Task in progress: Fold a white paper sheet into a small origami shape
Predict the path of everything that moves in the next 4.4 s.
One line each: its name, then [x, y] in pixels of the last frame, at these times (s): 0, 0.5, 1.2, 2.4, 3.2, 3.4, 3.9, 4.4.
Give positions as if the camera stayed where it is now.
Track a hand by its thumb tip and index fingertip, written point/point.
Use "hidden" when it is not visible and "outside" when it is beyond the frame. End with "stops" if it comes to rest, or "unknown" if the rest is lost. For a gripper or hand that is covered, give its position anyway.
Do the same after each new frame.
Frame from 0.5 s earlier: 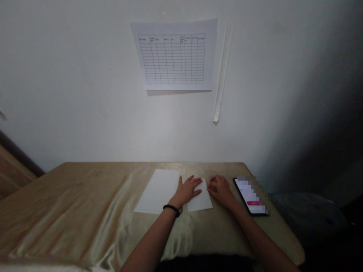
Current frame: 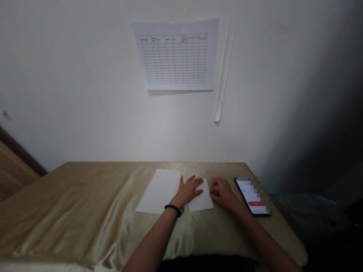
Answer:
right hand: [212, 194]/[211, 195] [215, 205]/[214, 205] [213, 197]/[212, 197] [207, 179]/[207, 179] [214, 201]/[213, 202] [215, 206]/[214, 206] [216, 206]/[213, 203] [211, 202]/[208, 200]

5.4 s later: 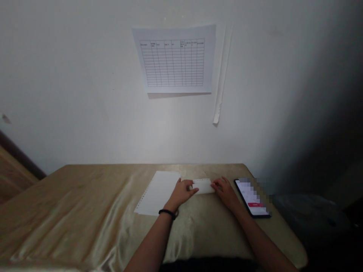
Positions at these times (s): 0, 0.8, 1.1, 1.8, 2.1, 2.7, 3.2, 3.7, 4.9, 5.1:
left hand: [198, 189]/[195, 185] [196, 185]/[198, 176] [198, 188]/[200, 185] stops
right hand: [213, 184]/[212, 186] [212, 187]/[212, 185] [213, 186]/[211, 186] [212, 186]/[210, 186] [211, 187]/[208, 184] [211, 187]/[207, 183] [211, 187]/[207, 183] [211, 188]/[207, 183] [206, 194]/[205, 194] [210, 192]/[210, 195]

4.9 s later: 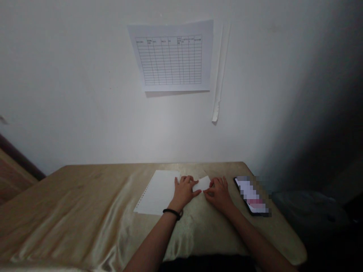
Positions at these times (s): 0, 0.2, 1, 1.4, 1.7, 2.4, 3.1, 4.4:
folded white paper sheet: [201, 184] [201, 186] [202, 186] [202, 185] [201, 184] [200, 186] [205, 189] [199, 192]
left hand: [201, 191]/[199, 182] [200, 192]/[198, 182] [200, 191]/[198, 182] [201, 191]/[199, 182] [205, 191]/[199, 182] [195, 194]/[197, 183] [201, 196]/[202, 193] [205, 198]/[204, 185]
right hand: [206, 193]/[204, 193] [209, 191]/[210, 194] [217, 189]/[217, 192] [212, 187]/[209, 188] [208, 188]/[207, 185] [209, 188]/[205, 181] [213, 184]/[214, 184] [210, 188]/[209, 188]

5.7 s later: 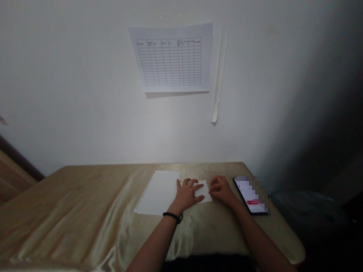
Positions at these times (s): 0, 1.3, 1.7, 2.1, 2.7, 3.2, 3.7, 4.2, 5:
right hand: [211, 192]/[210, 193] [209, 184]/[207, 183] [210, 188]/[208, 187] [212, 193]/[210, 193] [215, 201]/[213, 201] [214, 198]/[213, 198] [210, 188]/[209, 187] [208, 180]/[207, 180] [209, 186]/[209, 185]

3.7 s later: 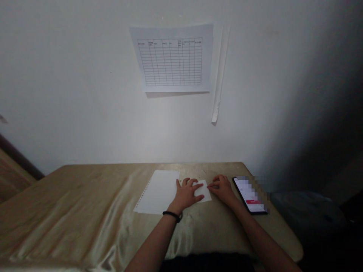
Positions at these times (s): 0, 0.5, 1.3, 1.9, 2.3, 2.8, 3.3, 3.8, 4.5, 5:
folded white paper sheet: [198, 191] [198, 191] [198, 191] [198, 191] [198, 191] [197, 191] [197, 190] [201, 185] stops
left hand: [204, 198]/[203, 185] [204, 198]/[203, 185] [204, 198]/[203, 185] [204, 198]/[203, 185] [204, 198]/[203, 185] [203, 198]/[203, 185] [202, 194]/[201, 184] [199, 195]/[198, 186] [198, 192]/[198, 187] [195, 184]/[196, 184]
right hand: [210, 187]/[209, 187] [207, 180]/[207, 179] [209, 186]/[208, 185] [213, 197]/[212, 197] [214, 199]/[213, 200] [215, 199]/[213, 200] [212, 198]/[208, 194] [207, 192]/[208, 180] [209, 192]/[209, 183] [212, 186]/[211, 185]

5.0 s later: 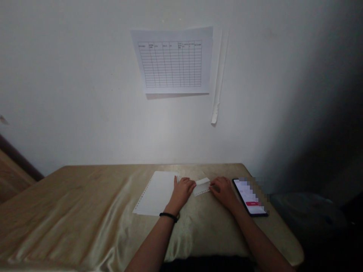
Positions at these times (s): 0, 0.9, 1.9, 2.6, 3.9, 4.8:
left hand: [195, 185]/[196, 185] [189, 183]/[196, 175] [195, 190]/[198, 185] [198, 194]/[200, 188] [200, 198]/[200, 187] [201, 198]/[200, 187]
right hand: [212, 187]/[211, 187] [209, 193]/[210, 195] [202, 197]/[204, 184] [208, 195]/[203, 185] [208, 193]/[206, 188] [209, 187]/[206, 186]

